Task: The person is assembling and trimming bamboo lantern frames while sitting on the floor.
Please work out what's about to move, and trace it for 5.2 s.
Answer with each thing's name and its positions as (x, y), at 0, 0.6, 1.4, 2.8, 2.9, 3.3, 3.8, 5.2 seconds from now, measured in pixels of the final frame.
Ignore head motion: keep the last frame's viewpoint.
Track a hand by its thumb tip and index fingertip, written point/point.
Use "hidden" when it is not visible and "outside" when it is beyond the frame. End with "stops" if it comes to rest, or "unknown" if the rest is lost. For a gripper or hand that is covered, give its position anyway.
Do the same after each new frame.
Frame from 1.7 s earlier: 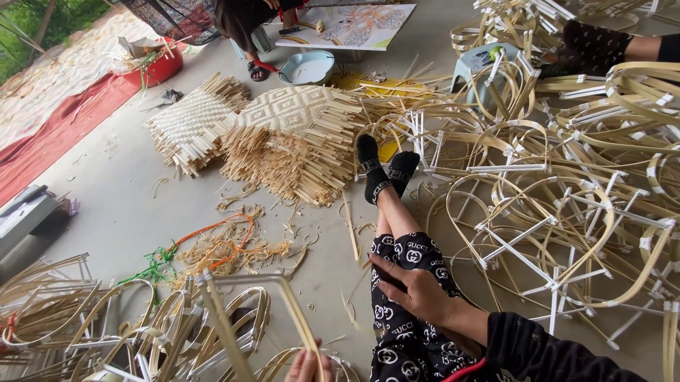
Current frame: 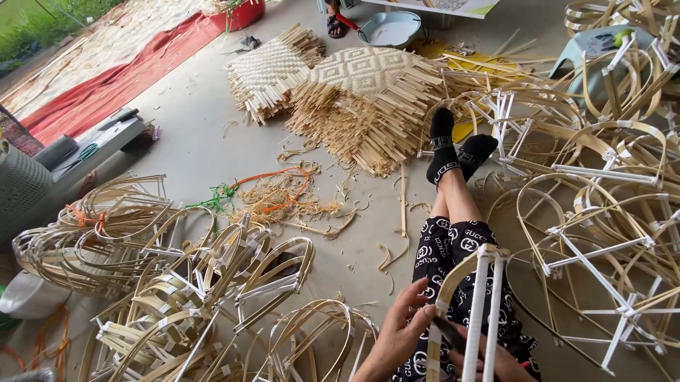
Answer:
arched bamboo frame with white crossbars: (459, 308) (458, 352) outside outside outside outside outside outside
left hand: (431, 306)/(428, 281) (422, 326)/(428, 319) (450, 368)/(462, 359) outside outside outside outside outside

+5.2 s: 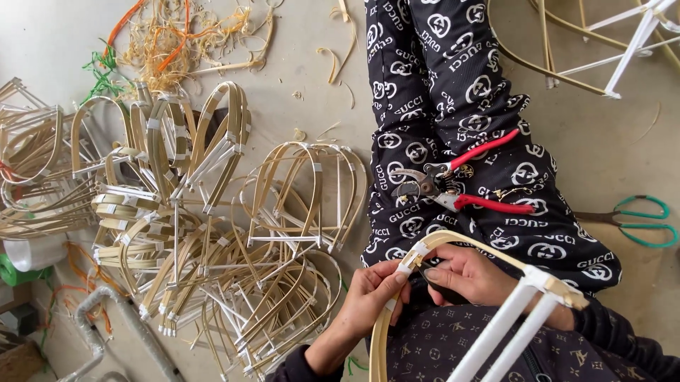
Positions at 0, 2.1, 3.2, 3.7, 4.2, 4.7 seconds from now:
arched bamboo frame with white crossbars: (457, 297) (244, 195) (242, 204) (266, 207) (395, 188) (403, 170)
wooden-handled knife: (446, 293) (449, 179) (457, 166) (411, 185) (451, 206) (465, 221)
left hand: (404, 273)/(417, 266) (332, 213)/(337, 185) (328, 220)/(335, 191) (337, 213)/(343, 186) (364, 208)/(368, 199) (384, 207)/(385, 193)
right hand: (431, 274)/(415, 265) (353, 222)/(309, 229) (362, 221)/(321, 240) (341, 172)/(300, 151) (352, 172)/(337, 151) (404, 182)/(389, 175)

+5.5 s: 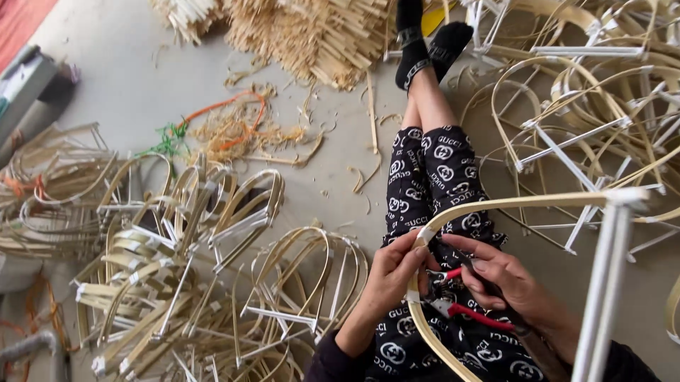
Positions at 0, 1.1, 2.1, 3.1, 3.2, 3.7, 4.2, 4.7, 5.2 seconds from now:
arched bamboo frame with white crossbars: (505, 271) (525, 271) (492, 240) (461, 232) (462, 232) (460, 241) (382, 221) (384, 222) (416, 233)
wooden-handled knife: (523, 329) (521, 338) (476, 300) hidden hidden hidden hidden hidden hidden
left hand: (420, 246)/(433, 235) (437, 250)/(450, 245) (424, 237)/(436, 240) (413, 244)/(424, 247) (414, 244)/(425, 247) (412, 251)/(425, 256) (390, 250)/(399, 253) (398, 254)/(407, 260) (411, 266)/(421, 271)
right hand: (479, 265)/(449, 240) (468, 266)/(449, 236) (447, 257)/(433, 232) (440, 259)/(424, 236) (440, 259)/(425, 237) (437, 268)/(422, 250) (441, 270)/(425, 252) stops

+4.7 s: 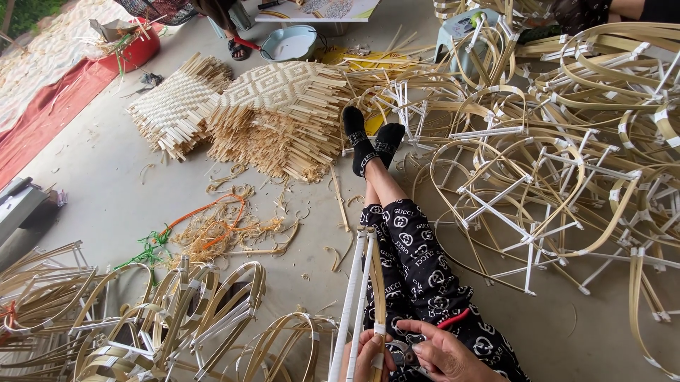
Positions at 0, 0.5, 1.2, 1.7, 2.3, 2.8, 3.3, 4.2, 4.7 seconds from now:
arched bamboo frame with white crossbars: (361, 302) (394, 310) (374, 340) (395, 360) (415, 380) outside outside outside outside
wooden-handled knife: hidden hidden outside (501, 371) outside outside outside outside outside
left hand: (378, 334)/(389, 339) (394, 345)/(406, 350) (383, 346)/(403, 348) (387, 347)/(410, 349) (403, 363)/(411, 345) (404, 365)/(415, 358) (408, 377)/(420, 375) outside outside
right hand: (418, 344)/(402, 329) (419, 341)/(400, 330) (433, 321)/(410, 306) (453, 307)/(432, 279) (450, 329)/(433, 338) (444, 358)/(424, 364) outside/(416, 368) outside outside

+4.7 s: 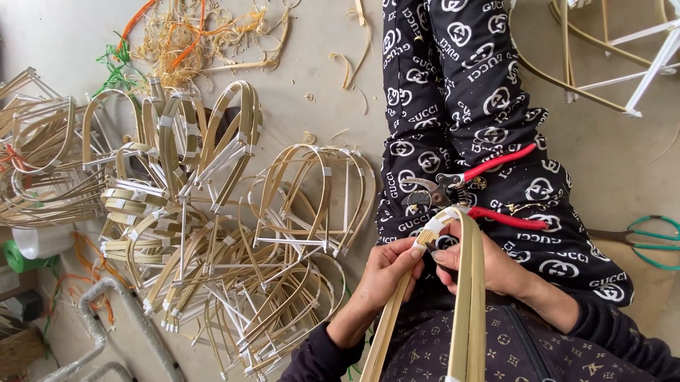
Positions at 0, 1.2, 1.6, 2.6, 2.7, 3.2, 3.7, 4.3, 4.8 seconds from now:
arched bamboo frame with white crossbars: (430, 286) (432, 294) (437, 281) (438, 267) (428, 268) (419, 262) (485, 261) (450, 264) (449, 258)
wooden-handled knife: (448, 271) (448, 269) (448, 252) (532, 283) (529, 285) (528, 284) (523, 277) (530, 286) (528, 280)
left hand: (418, 251)/(432, 245) (416, 261)/(431, 257) (422, 249)/(438, 241) (411, 228)/(425, 216) (413, 231)/(428, 218) (415, 229)/(429, 221) (419, 236)/(433, 223) (420, 234)/(433, 220) (419, 238)/(433, 228)
right hand: (437, 255)/(426, 243) (440, 257)/(424, 254) (460, 277)/(462, 216) (442, 234)/(428, 199) (441, 230)/(423, 203) (440, 240)/(426, 228) (446, 229)/(428, 209) (441, 238)/(420, 218) (439, 232)/(427, 226)

